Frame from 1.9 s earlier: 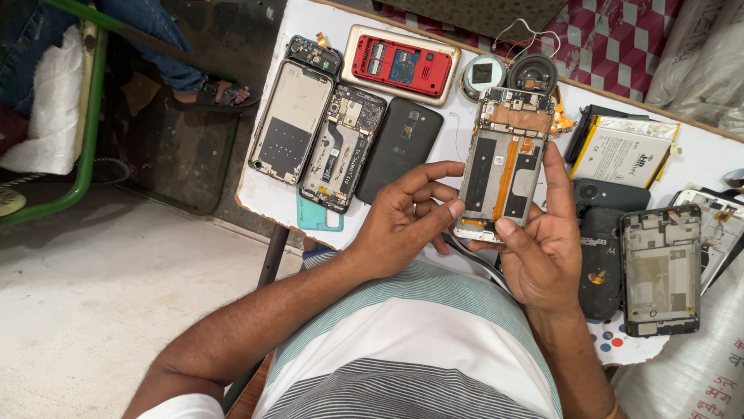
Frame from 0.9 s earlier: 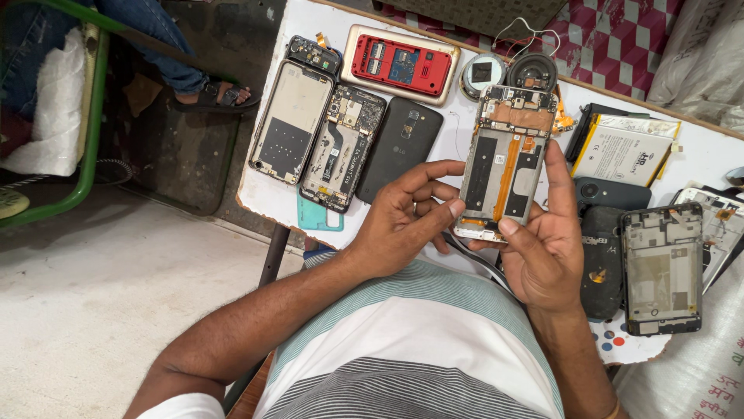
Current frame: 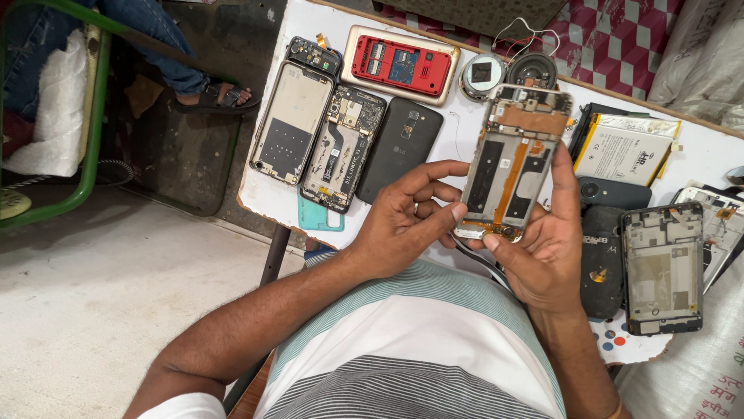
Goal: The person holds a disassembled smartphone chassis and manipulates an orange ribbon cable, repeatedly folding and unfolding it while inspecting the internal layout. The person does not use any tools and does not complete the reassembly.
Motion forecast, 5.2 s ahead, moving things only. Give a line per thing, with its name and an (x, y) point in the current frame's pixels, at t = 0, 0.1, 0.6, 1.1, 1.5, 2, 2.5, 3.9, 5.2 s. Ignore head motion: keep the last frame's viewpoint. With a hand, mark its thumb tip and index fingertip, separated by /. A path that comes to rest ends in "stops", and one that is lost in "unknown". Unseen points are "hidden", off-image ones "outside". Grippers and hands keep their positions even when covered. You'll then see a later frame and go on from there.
opened smartphone chassis with orange ribbon cable: (513, 163) (523, 166) (509, 161) (512, 168) (500, 172) (490, 193) (487, 193) (481, 196) (477, 193)
left hand: (458, 210)/(468, 167) (459, 211)/(467, 168) (453, 205)/(463, 166) (458, 212)/(467, 173) (452, 201)/(458, 174) (448, 195)/(454, 189) (445, 184)/(447, 183) (441, 186)/(440, 183) (436, 182)/(436, 179)
right hand: (490, 235)/(556, 143) (491, 232)/(560, 146) (490, 241)/(545, 142) (489, 232)/(547, 142) (487, 239)/(536, 149) (499, 257)/(512, 163) (487, 257)/(516, 161) (482, 259)/(511, 164) (474, 257)/(508, 164)

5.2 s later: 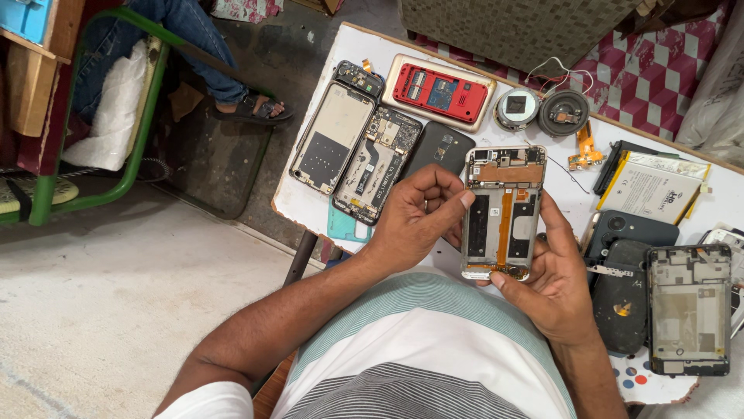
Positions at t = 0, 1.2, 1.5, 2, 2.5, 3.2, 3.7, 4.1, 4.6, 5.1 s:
opened smartphone chassis with orange ribbon cable: (502, 214) (492, 217) (493, 219) (492, 221) (484, 226) (480, 227) (482, 226) (479, 228) (482, 231) (482, 237)
left hand: (464, 200)/(463, 198) (474, 195)/(468, 147) (477, 198)/(471, 150) (471, 203)/(471, 153) (464, 188)/(467, 163) (467, 190)/(464, 167) (473, 196)/(481, 167) (469, 189)/(479, 173) (475, 203)/(485, 187) (473, 191)/(480, 176)
right hand: (496, 275)/(533, 189) (492, 280)/(525, 195) (495, 280)/(528, 197) (495, 282)/(522, 195) (488, 282)/(517, 200) (486, 278)/(505, 207) (488, 278)/(503, 212) (487, 277)/(498, 216) (487, 276)/(484, 231) (497, 272)/(489, 232)

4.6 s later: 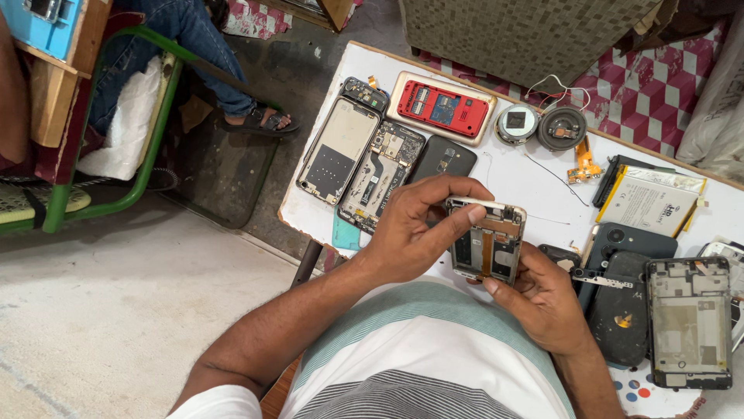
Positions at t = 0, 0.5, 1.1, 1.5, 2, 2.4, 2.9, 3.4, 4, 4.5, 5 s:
opened smartphone chassis with orange ribbon cable: (485, 241) (485, 246) (485, 257) (483, 258) (484, 260) (481, 258) (488, 253) (490, 248) (499, 242) (499, 245) (490, 254)
left hand: (477, 213)/(487, 198) (475, 202)/(483, 188) (484, 214)/(488, 189) (479, 216)/(483, 183) (485, 213)/(481, 202) (484, 216)/(471, 211) (490, 209)/(493, 193) (490, 219)/(496, 196) (500, 223)/(499, 192) (500, 220)/(500, 196) (485, 201)/(499, 193)
right hand: (490, 286)/(487, 241) (500, 282)/(492, 242) (508, 287)/(497, 243) (503, 289)/(495, 247) (500, 291)/(498, 244) (495, 285)/(500, 244) (506, 277)/(506, 232) (507, 272)/(511, 227) (499, 262)/(517, 230) (499, 264)/(518, 232) (509, 274)/(508, 231)

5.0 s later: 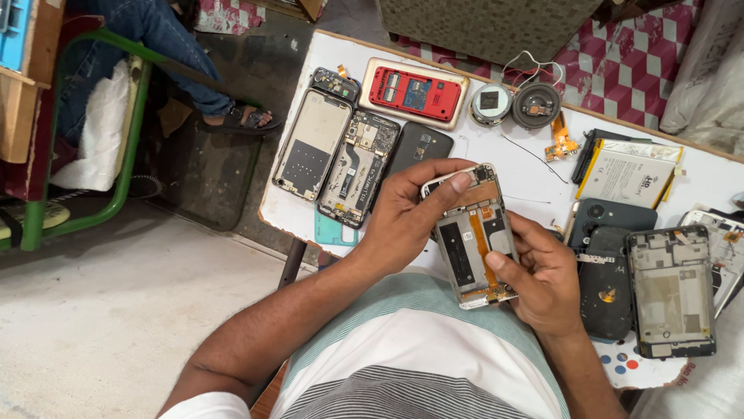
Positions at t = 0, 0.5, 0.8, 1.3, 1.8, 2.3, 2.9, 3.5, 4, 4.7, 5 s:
opened smartphone chassis with orange ribbon cable: (472, 237) (478, 229) (487, 239) (489, 235) (482, 233) (482, 236) (483, 236) (483, 226) (478, 220) (486, 221) (486, 223)
left hand: (461, 184)/(477, 174) (465, 185)/(477, 189) (486, 217)/(489, 206) (480, 213)/(495, 204) (471, 197)/(488, 199) (478, 196)/(498, 201) (478, 198)/(498, 204) (472, 191)/(491, 187) (467, 184)/(483, 183) (475, 193)/(486, 184) (478, 193)/(488, 185)
right hand: (494, 256)/(492, 213) (517, 244)/(509, 217) (527, 236)/(522, 223) (534, 224)/(518, 220) (535, 231)/(517, 220) (526, 237)/(514, 225) (526, 238)/(515, 230) (519, 243)/(517, 223) (502, 254)/(510, 214) (502, 255)/(516, 219) (504, 255)/(518, 222)

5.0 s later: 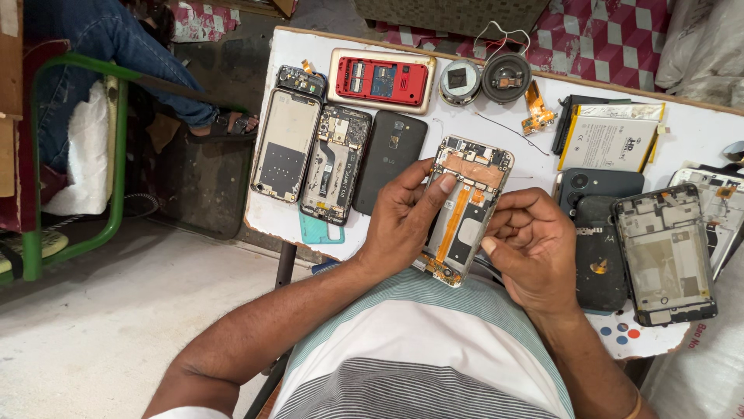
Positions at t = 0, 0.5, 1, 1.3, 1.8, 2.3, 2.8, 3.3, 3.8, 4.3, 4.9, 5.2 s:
opened smartphone chassis with orange ribbon cable: (463, 211) (464, 217) (472, 228) (462, 203) (468, 201) (474, 201) (474, 191) (497, 214) (495, 212) (476, 191) (465, 198) (456, 206)
left hand: (448, 181)/(461, 172) (453, 184)/(473, 182) (470, 192)/(497, 203) (445, 172)/(461, 164) (427, 179)/(453, 167) (435, 184)/(456, 169) (435, 187)/(453, 164) (466, 224)/(475, 197) (465, 209)/(476, 184) (436, 173)/(455, 157) (470, 199)/(468, 179) (469, 198)/(473, 182)
right hand: (486, 242)/(496, 206) (498, 225)/(497, 216) (500, 233)/(499, 223) (502, 225)/(496, 203) (503, 224)/(505, 192) (494, 230)/(504, 181) (477, 238)/(477, 193) (498, 217)/(479, 216) (508, 212)/(483, 200) (483, 229)/(472, 196) (468, 244)/(461, 204) (461, 245)/(455, 210)

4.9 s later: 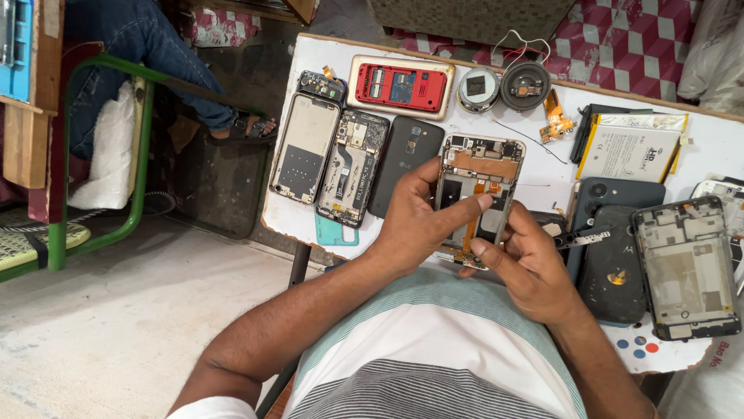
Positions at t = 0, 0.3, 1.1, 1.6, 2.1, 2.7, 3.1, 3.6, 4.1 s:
opened smartphone chassis with orange ribbon cable: (477, 200) (468, 208) (472, 206) (467, 208) (488, 190) (467, 163) (470, 165) (460, 162) (457, 162)
left hand: (482, 201)/(481, 181) (481, 200)/(485, 184) (472, 191)/(479, 177) (478, 193)/(480, 179) (464, 172)/(478, 163) (431, 154)/(448, 140) (438, 159)/(451, 142) (428, 154)/(438, 135) (430, 160)/(440, 138)
right hand: (479, 246)/(473, 206) (472, 247)/(467, 212) (476, 247)/(469, 209) (472, 251)/(467, 208) (517, 221)/(488, 193) (496, 232)/(495, 175) (507, 220)/(495, 177) (520, 213)/(522, 172) (480, 227)/(484, 211)

